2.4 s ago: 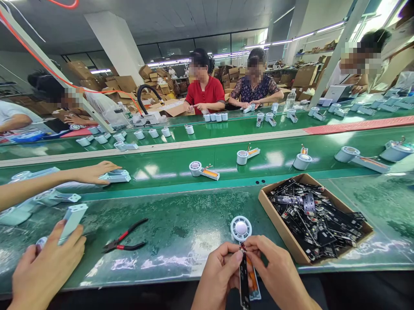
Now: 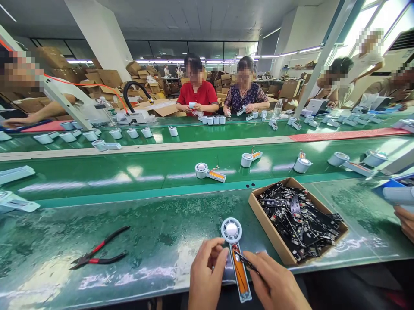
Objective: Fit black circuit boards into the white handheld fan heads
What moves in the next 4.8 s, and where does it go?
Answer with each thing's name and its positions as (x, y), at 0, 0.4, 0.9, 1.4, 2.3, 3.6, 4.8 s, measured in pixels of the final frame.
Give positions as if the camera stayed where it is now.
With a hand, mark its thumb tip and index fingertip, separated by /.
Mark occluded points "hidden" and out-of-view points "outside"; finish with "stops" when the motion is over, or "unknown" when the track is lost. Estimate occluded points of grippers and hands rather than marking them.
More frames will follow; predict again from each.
black circuit board: (251, 266) (247, 261) (250, 266) (251, 260) (247, 256) (249, 262) (246, 262)
white handheld fan housing with orange battery: (235, 251) (235, 249) (237, 245) (237, 241) (235, 241) (236, 242) (237, 245)
left hand: (229, 249)/(227, 243) (230, 245)/(234, 219) (237, 243)/(227, 217) (237, 244)/(233, 219) (231, 239)/(226, 221) (236, 243)/(224, 219) (237, 249)/(228, 218)
right hand: (255, 267)/(241, 253) (259, 267)/(240, 243) (250, 267)/(240, 246) (251, 261)/(239, 245) (251, 260)/(245, 245) (257, 282)/(248, 267) (248, 267)/(244, 246)

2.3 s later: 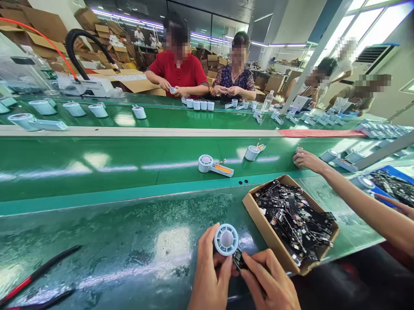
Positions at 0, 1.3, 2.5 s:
black circuit board: (245, 268) (246, 275) (244, 277)
left hand: (227, 252)/(219, 227) (233, 255)/(216, 224) (235, 264)/(222, 225)
right hand: (248, 271)/(242, 255) (256, 296)/(245, 278) (245, 280)/(240, 255)

